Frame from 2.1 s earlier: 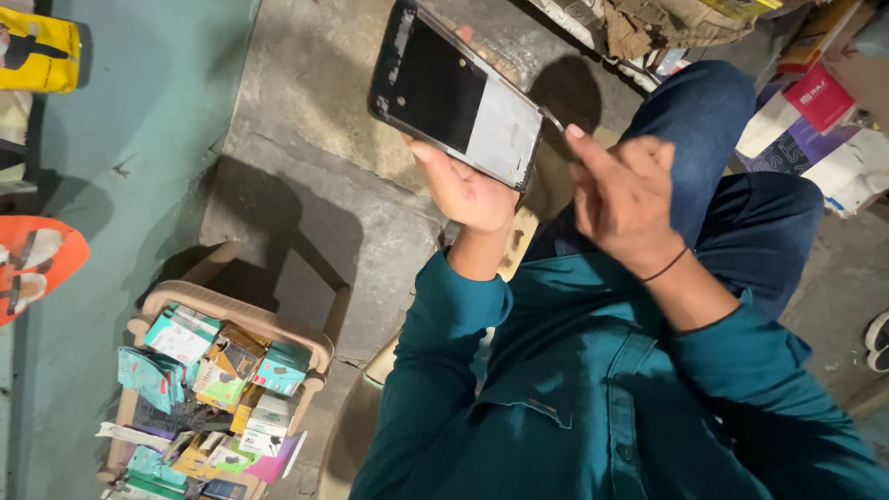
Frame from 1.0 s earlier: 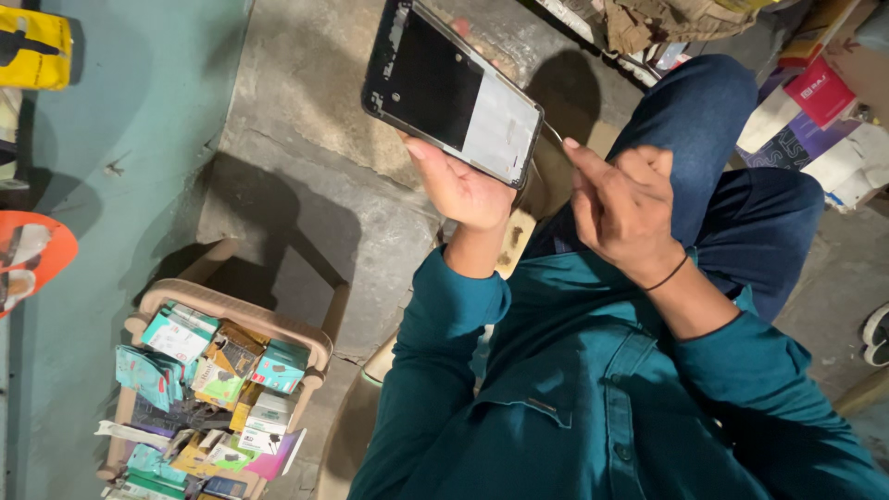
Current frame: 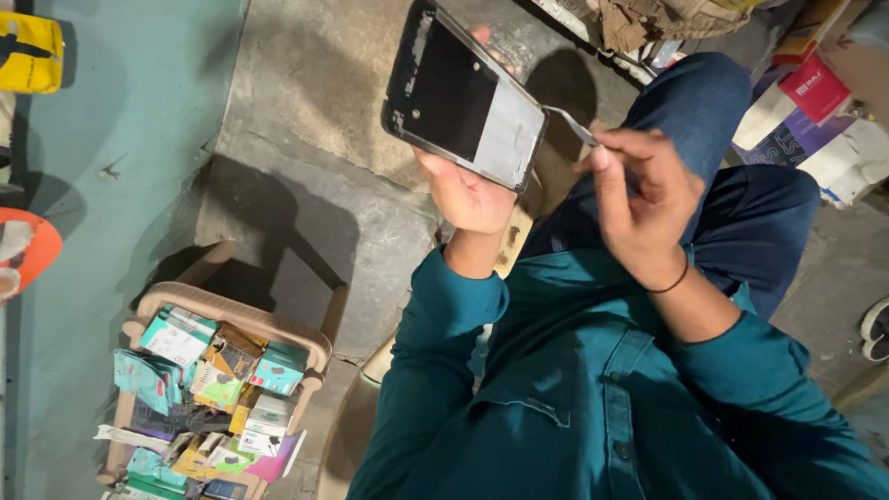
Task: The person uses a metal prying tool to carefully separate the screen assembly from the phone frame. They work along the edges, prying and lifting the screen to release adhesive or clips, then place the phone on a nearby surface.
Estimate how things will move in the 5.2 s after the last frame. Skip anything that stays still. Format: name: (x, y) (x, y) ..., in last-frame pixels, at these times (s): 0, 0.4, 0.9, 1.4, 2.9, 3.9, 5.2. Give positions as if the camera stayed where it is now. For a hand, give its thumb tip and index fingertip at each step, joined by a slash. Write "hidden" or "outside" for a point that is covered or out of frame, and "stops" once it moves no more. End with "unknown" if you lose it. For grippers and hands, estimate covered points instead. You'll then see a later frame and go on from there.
black and silver phone frame: (465, 97) (474, 107) (486, 117) (476, 126) (476, 126) (456, 106) (460, 106)
curved metal prying tool: (592, 139) (592, 144) (586, 147) (579, 161) (590, 149) (583, 148) (580, 144)
left hand: (415, 166)/(437, 65) (425, 182)/(423, 54) (453, 204)/(434, 71) (442, 210)/(421, 82) (441, 211)/(432, 83) (400, 174)/(428, 65) (400, 166)/(430, 64)
right hand: (596, 143)/(601, 129) (605, 154)/(599, 140) (599, 162)/(589, 143) (591, 166)/(586, 152) (603, 160)/(600, 142) (598, 163)/(592, 146) (593, 167)/(585, 146)

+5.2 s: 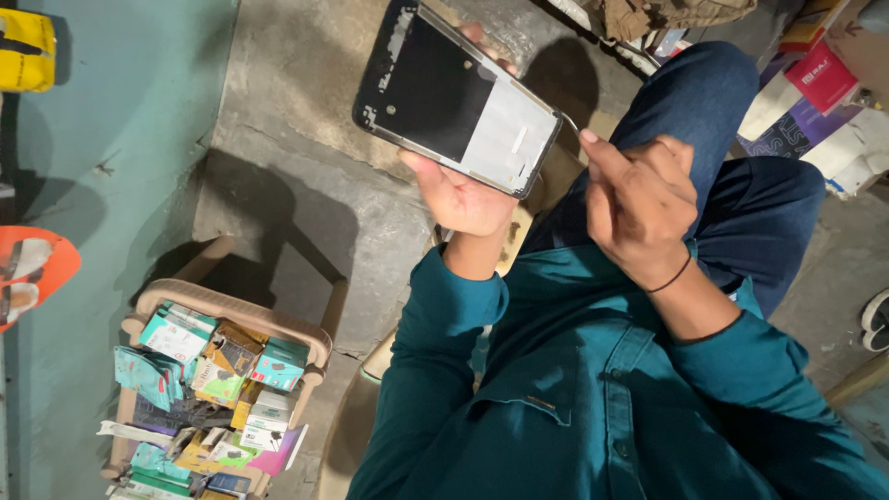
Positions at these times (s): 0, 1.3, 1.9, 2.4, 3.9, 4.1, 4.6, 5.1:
black and silver phone frame: (458, 100) (486, 87) (498, 86) (516, 85) (530, 94) (530, 94) (532, 94) (525, 91)
curved metal prying tool: (582, 137) (555, 96) (550, 86) (557, 66) (576, 63) (577, 64) (580, 65) (573, 100)
left hand: (398, 162)/(428, 56) (432, 129)/(454, 63) (463, 130)/(477, 63) (482, 131)/(494, 63) (490, 141)/(510, 62) (491, 139)/(513, 63) (498, 142)/(515, 65) (490, 140)/(498, 63)
right hand: (595, 161)/(586, 140) (577, 126)/(569, 94) (570, 124)/(568, 96) (578, 105)/(570, 74) (589, 90)/(594, 72) (589, 97)/(591, 74) (595, 90)/(596, 71) (590, 120)/(589, 99)

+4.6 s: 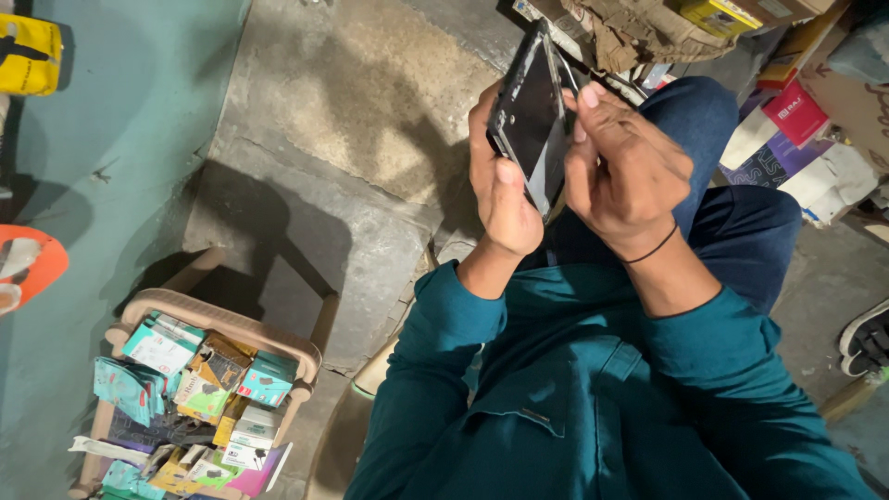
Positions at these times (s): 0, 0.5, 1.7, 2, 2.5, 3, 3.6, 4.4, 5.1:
black and silver phone frame: (531, 118) (524, 115) (512, 108) (518, 116) (485, 107) (485, 108) (490, 114) stops
curved metal prying tool: (576, 93) (569, 125) (574, 168) (578, 167) (633, 188) (693, 202) (681, 191) (665, 198) (668, 194)
left hand: (497, 162)/(514, 90) (490, 159)/(498, 88) (475, 143)/(493, 87) (473, 150)/(488, 90) (423, 128)/(473, 81) (423, 127)/(473, 77) (422, 123)/(486, 72) (419, 123)/(483, 76) (423, 130)/(494, 76)
right hand: (590, 116)/(591, 99) (585, 144)/(584, 124) (580, 192)/(580, 179) (580, 197)/(581, 186) (634, 194)/(637, 182) (649, 191)/(659, 189) (678, 186)/(685, 184) (655, 199)/(657, 193) (655, 190)/(654, 186)

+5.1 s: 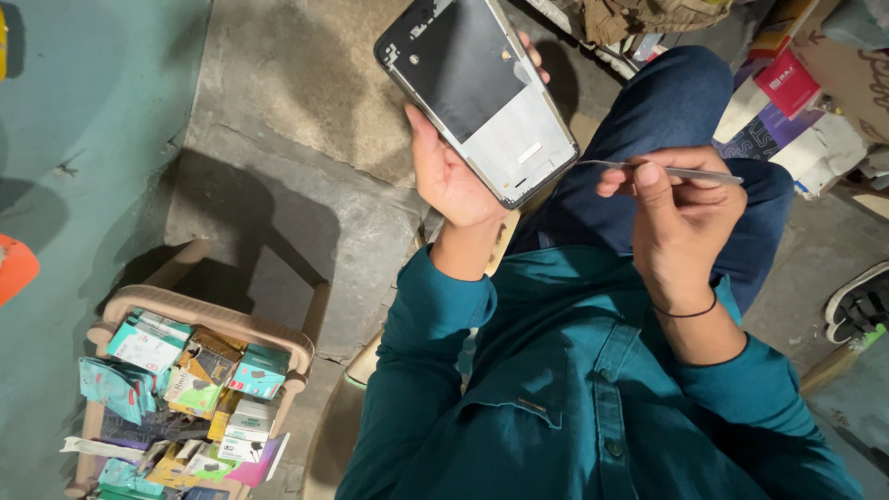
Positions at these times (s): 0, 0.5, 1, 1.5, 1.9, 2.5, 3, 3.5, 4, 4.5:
curved metal prying tool: (663, 171) (663, 164) (641, 180) (639, 199) (612, 232) (635, 211) (635, 207) (655, 195) (631, 210) (603, 233)
left hand: (407, 110)/(479, 50) (407, 112)/(483, 57) (408, 116)/(483, 55) (412, 135)/(486, 69) (414, 140)/(487, 64) (414, 139)/(486, 63) (419, 142)/(493, 69) (411, 139)/(484, 66) (413, 142)/(487, 66) (417, 144)/(491, 69)
right hand: (649, 167)/(648, 163) (654, 158)/(651, 159) (635, 172)/(632, 172) (624, 189)/(628, 180) (600, 220)/(604, 216) (618, 194)/(620, 191) (621, 192)/(619, 189) (640, 184)/(642, 179) (614, 205)/(618, 198) (590, 219)/(589, 214)

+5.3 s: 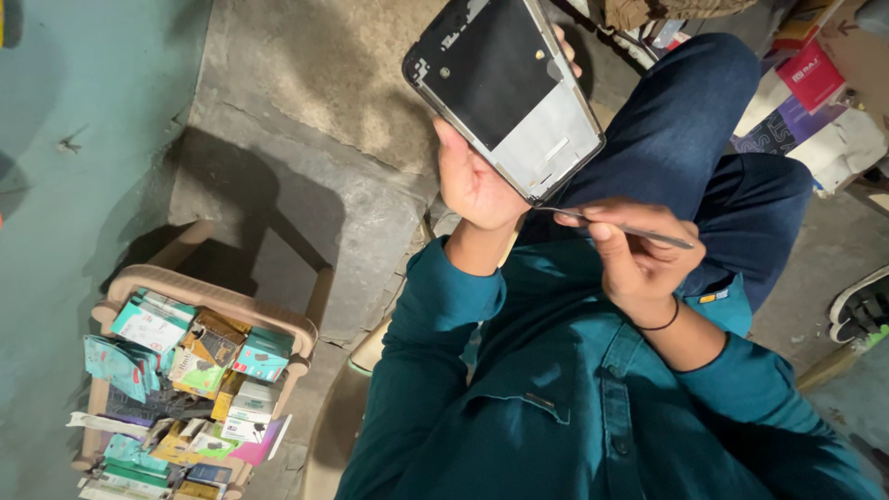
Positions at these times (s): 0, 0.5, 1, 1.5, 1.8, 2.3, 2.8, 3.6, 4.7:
black and silver phone frame: (506, 92) (507, 91) (511, 91) (513, 89) (516, 87) (520, 84) (524, 85) (510, 92) (504, 96)
curved metal prying tool: (617, 225) (616, 224) (619, 219) (619, 215) (620, 214) (623, 210) (625, 206) (629, 219) (626, 223)
left hand: (433, 127)/(510, 50) (432, 120)/(513, 41) (434, 115)/(520, 44) (434, 104)/(522, 46) (440, 98)/(523, 43) (446, 93)/(526, 48) (452, 93)/(531, 37) (438, 128)/(510, 58) (443, 148)/(507, 69)

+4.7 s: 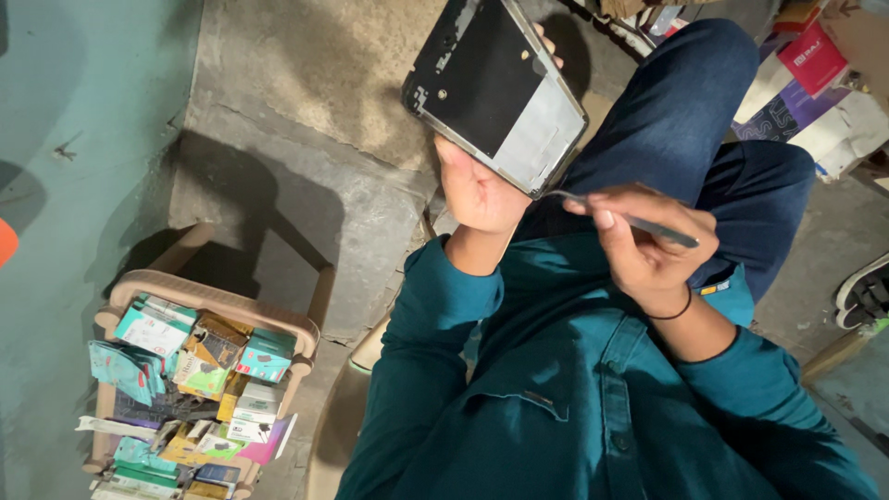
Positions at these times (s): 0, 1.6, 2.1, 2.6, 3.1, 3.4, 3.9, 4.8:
curved metal prying tool: (624, 217) (653, 171) (654, 174) (669, 171) (665, 179) (669, 180) (665, 179) (635, 190)
left hand: (436, 146)/(498, 64) (421, 141)/(483, 55) (426, 142)/(491, 57) (410, 130)/(476, 39) (405, 126)/(476, 49) (405, 125)/(477, 46) (410, 124)/(475, 37) (408, 120)/(479, 48)
right hand: (600, 204)/(599, 197) (641, 168)/(635, 150) (642, 164)/(636, 148) (660, 173)/(655, 156) (660, 176)/(656, 157) (661, 174)/(656, 155) (655, 173)/(649, 154) (630, 174)/(625, 164)

